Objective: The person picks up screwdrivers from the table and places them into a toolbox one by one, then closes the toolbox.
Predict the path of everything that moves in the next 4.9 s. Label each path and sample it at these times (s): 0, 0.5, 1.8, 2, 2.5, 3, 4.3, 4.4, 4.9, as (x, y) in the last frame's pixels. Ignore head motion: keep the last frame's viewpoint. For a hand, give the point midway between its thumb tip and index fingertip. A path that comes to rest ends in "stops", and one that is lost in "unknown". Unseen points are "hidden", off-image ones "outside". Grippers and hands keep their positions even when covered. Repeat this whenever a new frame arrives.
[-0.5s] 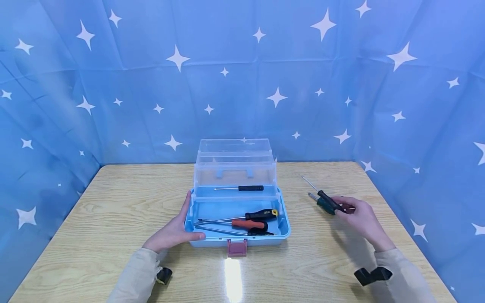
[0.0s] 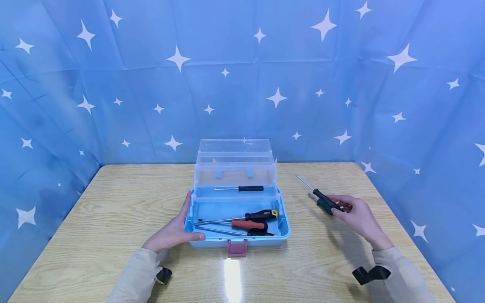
long screwdriver with thick black handle: (319, 194) (315, 192) (296, 189) (292, 188) (285, 187) (277, 184) (255, 179) (253, 179) (245, 180)
right hand: (336, 203) (332, 201) (315, 197) (312, 197) (304, 195) (297, 191) (274, 181) (273, 181) (265, 180)

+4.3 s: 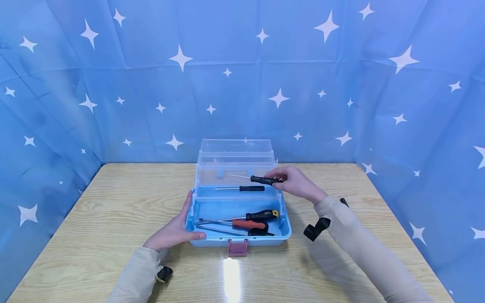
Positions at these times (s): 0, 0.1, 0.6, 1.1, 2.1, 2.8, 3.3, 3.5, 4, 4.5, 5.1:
long screwdriver with thick black handle: (256, 179) (254, 179) (247, 180) (243, 183) stops
right hand: (276, 181) (274, 181) (266, 181) (271, 177) (290, 181) (303, 187) (316, 194) (321, 195) (329, 197) (332, 200) (333, 202)

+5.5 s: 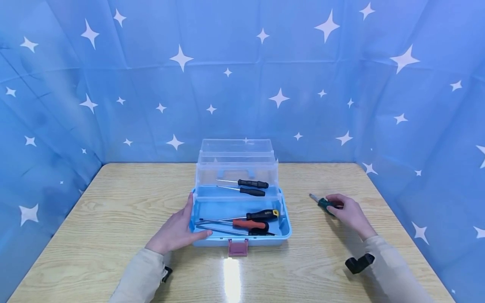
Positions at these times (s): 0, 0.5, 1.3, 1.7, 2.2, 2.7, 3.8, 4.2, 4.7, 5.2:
stubby green screwdriver: (325, 205) (326, 203) (324, 202) (319, 201) (315, 197) (312, 191) (306, 180) (302, 177) (295, 174) (287, 170)
right hand: (333, 204) (332, 206) (329, 204) (326, 201) (322, 198) (319, 193) (313, 181) (309, 178) (302, 175) (295, 171)

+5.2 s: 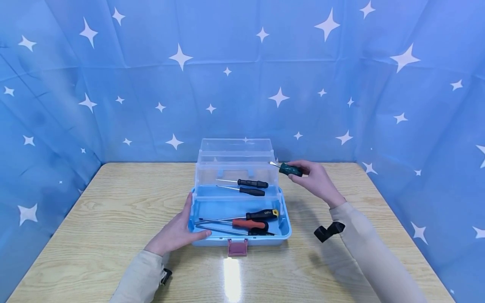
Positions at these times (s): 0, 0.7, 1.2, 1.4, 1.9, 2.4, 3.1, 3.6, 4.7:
stubby green screwdriver: (287, 169) (281, 163) (276, 160) (273, 159) (267, 155) (256, 155) (244, 159) stops
right hand: (295, 171) (288, 164) (282, 161) (280, 159) (274, 155) (263, 156) (252, 160) (258, 155) (289, 166)

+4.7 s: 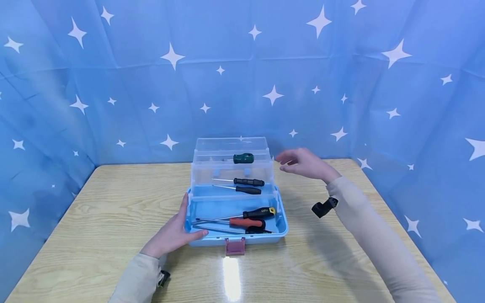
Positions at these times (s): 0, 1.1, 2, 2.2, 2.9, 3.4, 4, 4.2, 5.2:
right hand: (284, 164) (311, 180) (322, 189) (324, 190) (332, 191) (337, 192) (343, 194) (344, 194) (348, 201)

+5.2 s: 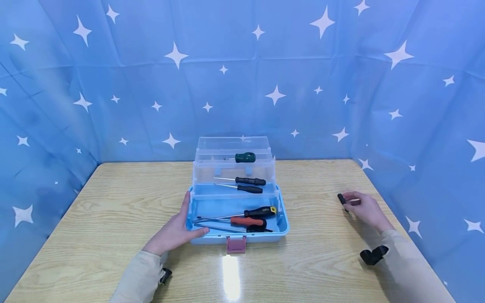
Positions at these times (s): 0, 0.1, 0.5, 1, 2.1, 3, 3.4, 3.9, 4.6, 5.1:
small thin black screwdriver: (345, 204) (345, 203) (344, 202) (341, 202) (325, 196) (306, 194) (301, 188) (293, 179) (288, 171) (281, 162)
right hand: (349, 201) (349, 201) (348, 202) (347, 202) (332, 196) (314, 195) (307, 189) (299, 179) (294, 170) (288, 162)

